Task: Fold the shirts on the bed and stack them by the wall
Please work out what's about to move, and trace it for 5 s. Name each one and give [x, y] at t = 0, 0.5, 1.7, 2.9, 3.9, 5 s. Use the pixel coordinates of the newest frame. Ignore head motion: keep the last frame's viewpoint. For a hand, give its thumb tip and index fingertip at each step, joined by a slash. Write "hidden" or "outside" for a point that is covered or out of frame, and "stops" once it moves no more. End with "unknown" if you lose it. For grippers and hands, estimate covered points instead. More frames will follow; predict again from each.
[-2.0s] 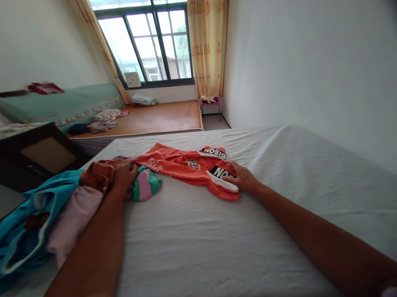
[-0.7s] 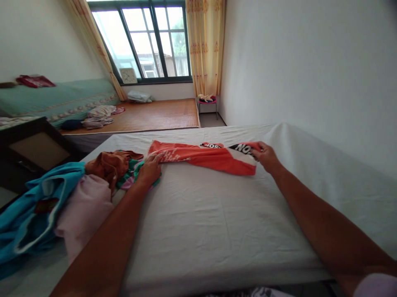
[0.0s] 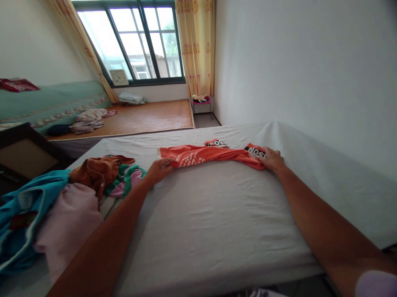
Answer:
orange printed T-shirt: [211, 154] hidden [195, 157] [199, 170] [199, 169] [206, 177]
right hand: [256, 156]/[261, 149] [261, 156]/[254, 159] [234, 102]/[239, 96] [245, 168]/[244, 161] [243, 141]/[244, 139] [279, 211]/[271, 216]

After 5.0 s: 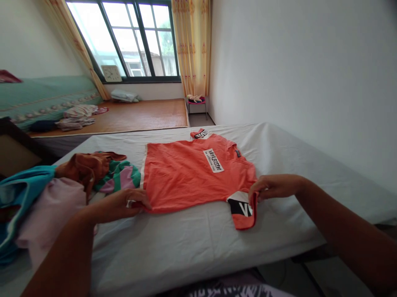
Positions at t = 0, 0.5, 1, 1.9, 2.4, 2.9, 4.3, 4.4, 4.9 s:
orange printed T-shirt: [195, 172] [195, 165] [196, 160] [194, 163] [194, 161] [195, 164] [189, 162] [192, 163] [190, 168]

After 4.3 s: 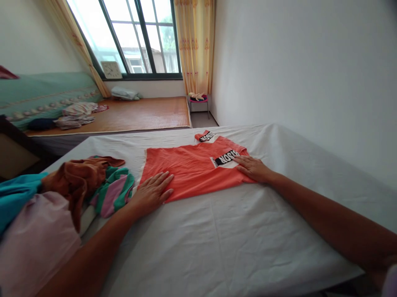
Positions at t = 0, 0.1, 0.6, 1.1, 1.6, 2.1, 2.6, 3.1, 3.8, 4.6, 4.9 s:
orange printed T-shirt: [195, 169] [197, 169] [194, 173] [198, 168] [200, 176] [198, 176] [201, 174] [199, 175] [210, 175] [216, 176] [218, 176]
left hand: [171, 191]/[173, 177] [171, 191]/[173, 177] [152, 151]/[152, 147] [148, 152]/[152, 150] [151, 182]/[155, 181] [149, 184]/[154, 181] [154, 183]/[154, 184] [152, 186]/[154, 180] [156, 176]/[154, 175] unknown
right hand: [239, 166]/[233, 160] [237, 157]/[234, 157] [214, 136]/[218, 135] [222, 129]/[224, 126] [243, 170]/[237, 164] [242, 177]/[240, 177] [250, 155]/[252, 155] [243, 161]/[243, 155] [254, 158]/[254, 157] [256, 154]/[253, 152] [253, 157]/[249, 154]

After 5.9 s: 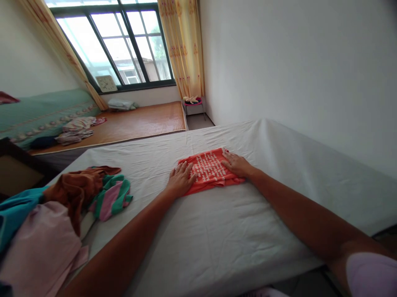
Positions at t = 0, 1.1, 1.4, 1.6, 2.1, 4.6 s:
orange printed T-shirt: [208, 170] hidden hidden [292, 147] stops
green and pink striped shirt: [112, 196] [112, 196] [112, 196] [112, 196] [112, 196] [189, 146]
left hand: [196, 175]/[192, 164] [190, 172]/[190, 166] [192, 175]/[192, 169] [193, 177]/[194, 169] [139, 205]/[146, 195] [112, 109]/[119, 108]

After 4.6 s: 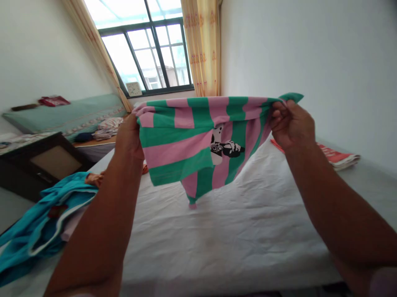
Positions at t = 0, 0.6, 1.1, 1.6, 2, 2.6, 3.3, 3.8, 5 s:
green and pink striped shirt: [208, 144] [206, 152] [203, 161] [210, 181] [208, 180] [207, 178] [205, 177] [207, 178] [211, 173]
left hand: [149, 111]/[153, 110] [189, 175]/[186, 164] [169, 184]/[174, 183] [178, 178]/[186, 174] [180, 144]/[178, 144] [181, 139]/[177, 131] [169, 215]/[178, 216] [171, 205]/[175, 206] unknown
right hand: [284, 101]/[280, 104] [230, 160]/[228, 147] [246, 157]/[243, 157] [242, 151]/[236, 144] [231, 144]/[232, 144] [235, 138]/[234, 133] [260, 195]/[253, 193] [266, 197]/[259, 197] [257, 176]/[256, 174]

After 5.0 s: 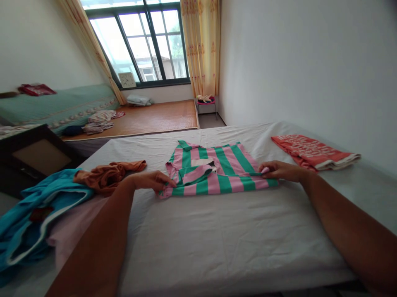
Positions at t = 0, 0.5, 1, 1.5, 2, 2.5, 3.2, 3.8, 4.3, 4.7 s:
green and pink striped shirt: [214, 172] [207, 176] [207, 175] [206, 174] [206, 178] [213, 176] [217, 177] [217, 176] [216, 172] [218, 171]
right hand: [260, 174]/[259, 172] [209, 171]/[201, 171] [199, 164]/[197, 162] [191, 149]/[190, 146] [200, 163]/[196, 163] [232, 149]/[225, 147] [259, 158]/[251, 159] [244, 156]/[243, 153] [246, 147]/[249, 147] [247, 158]/[258, 162]

